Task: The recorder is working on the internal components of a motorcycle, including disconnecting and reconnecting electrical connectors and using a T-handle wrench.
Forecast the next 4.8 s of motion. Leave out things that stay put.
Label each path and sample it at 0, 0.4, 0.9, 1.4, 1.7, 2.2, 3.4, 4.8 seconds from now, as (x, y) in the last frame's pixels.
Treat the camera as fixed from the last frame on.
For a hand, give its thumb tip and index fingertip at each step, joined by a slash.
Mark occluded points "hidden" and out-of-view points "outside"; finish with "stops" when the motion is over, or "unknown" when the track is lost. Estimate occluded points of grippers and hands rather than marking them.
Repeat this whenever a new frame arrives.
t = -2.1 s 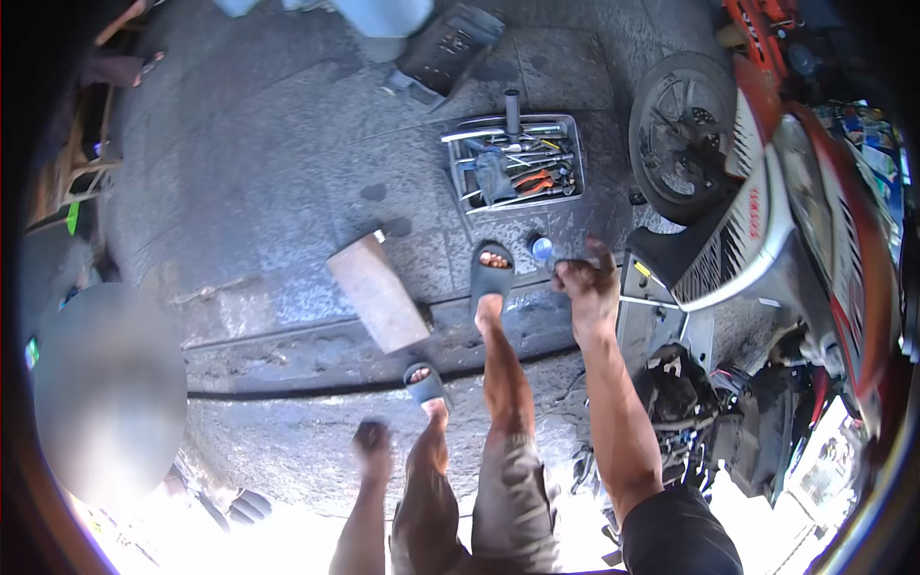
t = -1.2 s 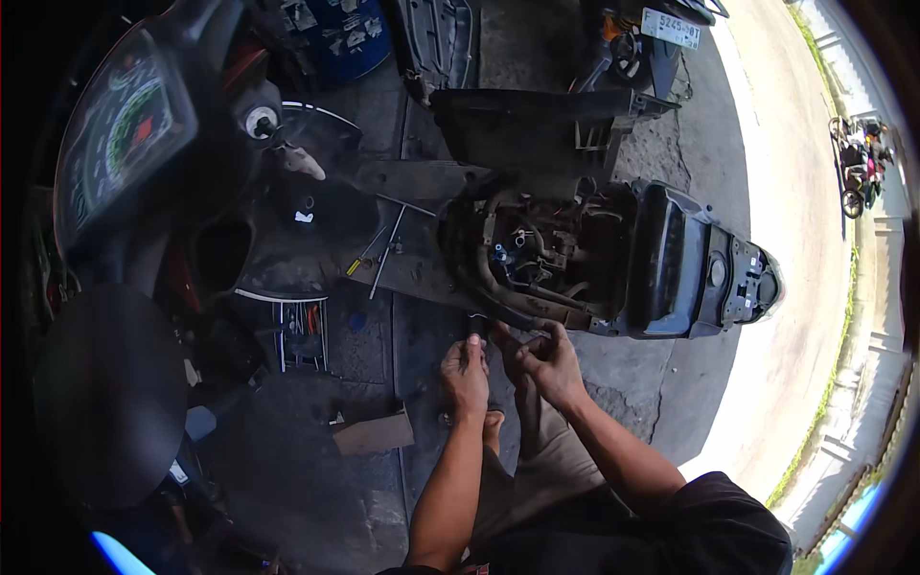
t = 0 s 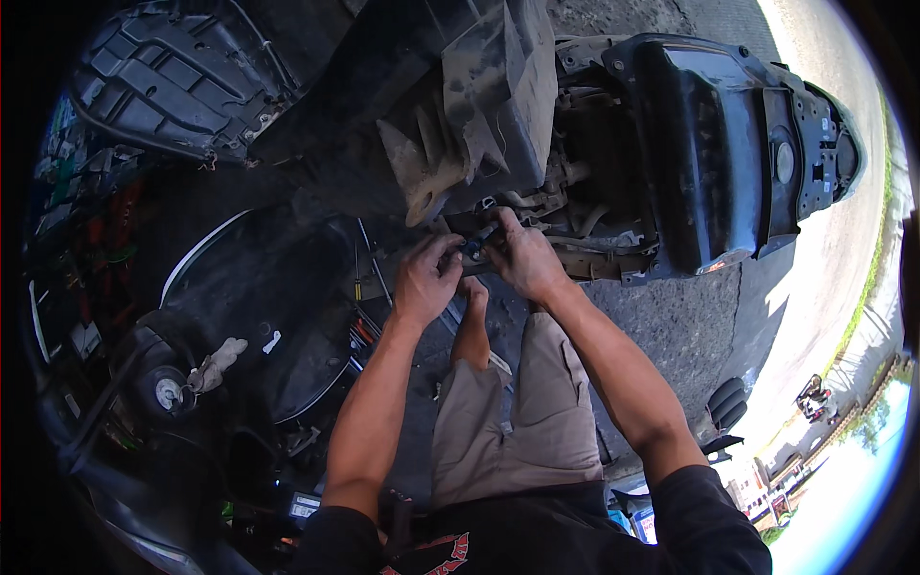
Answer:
blue fuel injector with hose: (473, 246) (476, 247) (473, 248) (476, 246) (491, 254) (499, 255) (488, 221) (488, 211)
left hand: (455, 255)/(456, 235) (458, 256)/(465, 237) (452, 248)/(455, 225) (447, 251)/(464, 226) (459, 257)/(480, 236) (479, 258)/(483, 239) (467, 210)/(458, 203) (466, 204)/(460, 196)
right hand: (490, 248)/(494, 215) (486, 248)/(494, 224) (489, 265)/(495, 239) (473, 262)/(482, 233) (480, 264)/(497, 235) (491, 263)/(510, 240) (467, 238)/(494, 221) (468, 232)/(493, 220)

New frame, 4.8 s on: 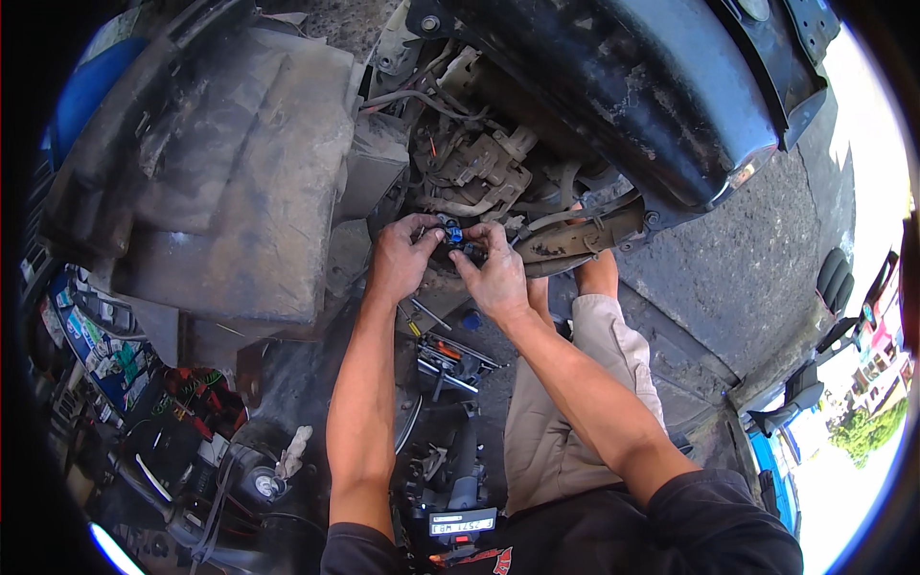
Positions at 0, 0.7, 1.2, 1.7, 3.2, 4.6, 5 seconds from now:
left hand: (438, 230)/(434, 222) (429, 219)/(421, 213) (430, 217)/(421, 211) (437, 217)/(430, 214) (440, 217)/(435, 211) (448, 218)/(442, 215) (443, 212)/(436, 207)
right hand: (454, 255)/(473, 232) (454, 247)/(473, 234) (452, 244)/(467, 225) (446, 239)/(464, 225) (453, 235)/(468, 226) (461, 233)/(481, 232) (464, 228)/(482, 230)

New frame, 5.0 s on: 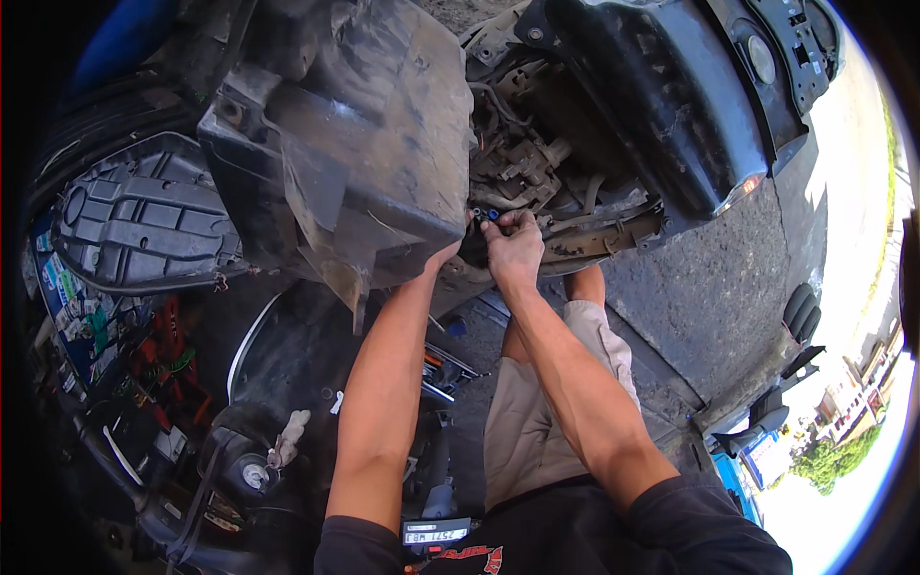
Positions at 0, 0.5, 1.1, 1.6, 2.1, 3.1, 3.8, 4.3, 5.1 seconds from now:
wooden block stool: hidden hidden hidden (532, 379) hidden hidden (537, 320) (566, 318) hidden
left hand: (460, 211)/(452, 206) (465, 206)/(453, 196) (420, 242)/(406, 236) (449, 345)/(451, 347) (494, 329)/(495, 327) (513, 286)/(536, 313) (506, 316)/(496, 296) (485, 357)/(487, 354) (524, 352)/(524, 358)
right hand: (487, 225)/(503, 229) (488, 231)/(510, 219) (523, 246)/(533, 224) (605, 313)/(606, 286) (591, 296)/(584, 269) (585, 237)/(567, 221) (575, 251)/(555, 239) (510, 250)/(492, 238) (530, 241)/(509, 228)

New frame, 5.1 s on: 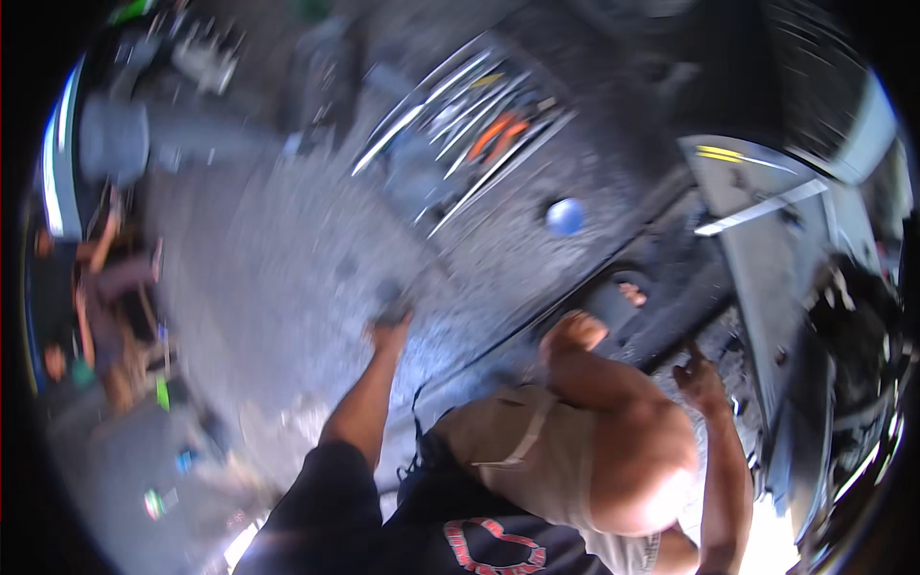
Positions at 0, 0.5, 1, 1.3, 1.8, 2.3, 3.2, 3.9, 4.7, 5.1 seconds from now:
T-handle socket wrench: (762, 208) (762, 208) (762, 208) (762, 208) (762, 208) (762, 208) (762, 208) (773, 191) (761, 175) (753, 165)
blue-grey rag: (413, 180) (413, 180) (413, 180) (413, 180) (392, 144) (635, 260) hidden hidden hidden hidden
small metal bolt: (744, 187) (744, 187) (744, 187) (744, 187) (744, 187) (744, 187) hidden (887, 406) hidden hidden
left hand: (410, 312)/(391, 306) (408, 320)/(361, 329) (384, 309)/(354, 319) (368, 287)/(340, 288) (384, 144)/(365, 152) (565, 218)/(576, 229) (622, 177)/(615, 157) (738, 224)/(741, 198) (707, 197)/(709, 168) (704, 185)/(699, 166)
right hand: (679, 370)/(689, 337) (673, 336)/(682, 302) (666, 309)/(684, 276) (659, 317)/(681, 282) (626, 312)/(639, 283) (581, 259)/(541, 261) (715, 156)/(711, 152) (881, 427)/(884, 416) (878, 386)/(878, 381) (881, 386)/(882, 389)

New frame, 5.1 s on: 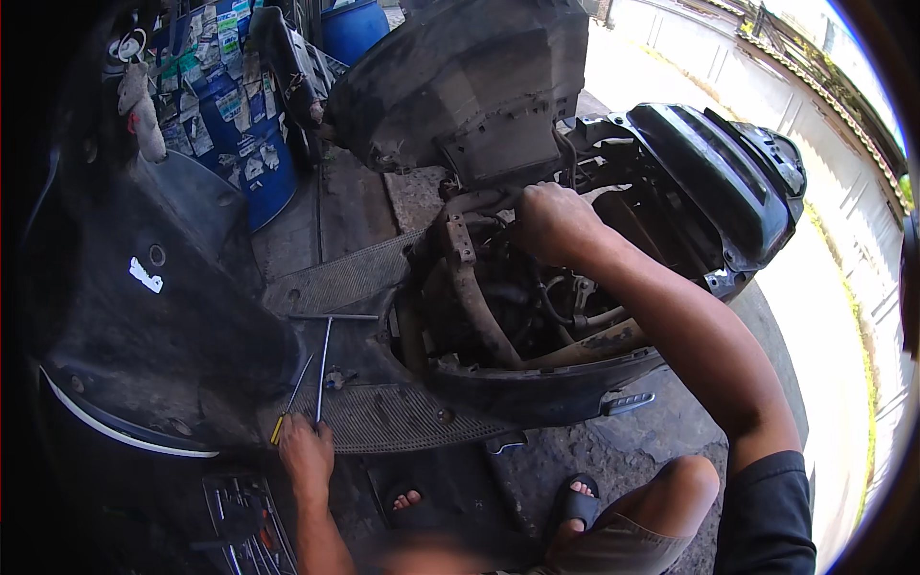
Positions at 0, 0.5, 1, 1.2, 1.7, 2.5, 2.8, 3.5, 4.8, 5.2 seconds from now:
T-handle socket wrench: (323, 367) (287, 350) (595, 86) (598, 113) (548, 121) (572, 132) (574, 136) (553, 138) (567, 125) (551, 121)
left hand: (319, 425)/(306, 423) (309, 431)/(303, 417) (527, 218)/(525, 191) (512, 235)/(508, 208) (503, 246)/(499, 225) (488, 237)/(496, 234) (495, 242)/(504, 225) (554, 91)/(553, 75) (636, 55)/(622, 82) (632, 50)/(619, 80)
right hand: (524, 231)/(534, 224) (569, 248)/(569, 243) (617, 67)/(611, 65) (621, 94)/(612, 97) (569, 104)/(562, 105) (576, 115)/(567, 103) (567, 106)/(566, 99) (574, 104)/(560, 99) outside (623, 9)/(607, 8)

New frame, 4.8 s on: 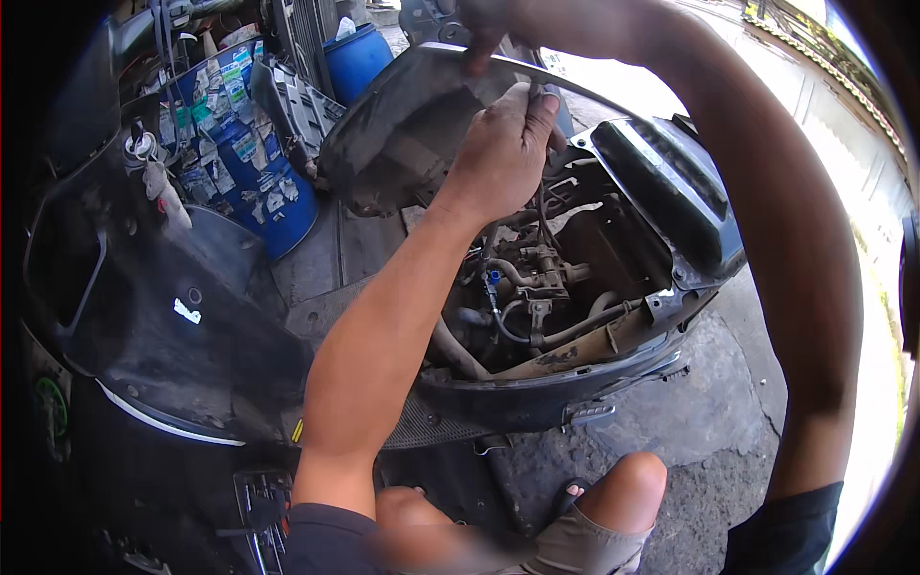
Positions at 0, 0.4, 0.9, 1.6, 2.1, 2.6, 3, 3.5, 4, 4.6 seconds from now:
T-handle socket wrench: (515, 158) (496, 158) (498, 167) (500, 159) (513, 171) (502, 173) (506, 169) (498, 166) (515, 175) (503, 192)
left hand: (542, 91)/(542, 117) (539, 87)/(540, 115) (533, 90)/(538, 114) (530, 91)/(529, 121) (550, 107)/(540, 137) (540, 114)/(529, 142) (536, 136)/(524, 154) (514, 174)/(497, 185) (511, 215)/(496, 223) (511, 230)/(505, 227)
right hand: (495, 47)/(469, 39) (512, 53)/(506, 52) (532, 48)/(530, 50) (555, 36)/(554, 44) (526, 45)/(525, 37) (483, 92)/(510, 64) (509, 50)/(517, 70) (458, 94)/(484, 78) (472, 60)/(517, 53) (469, 75)/(515, 71)

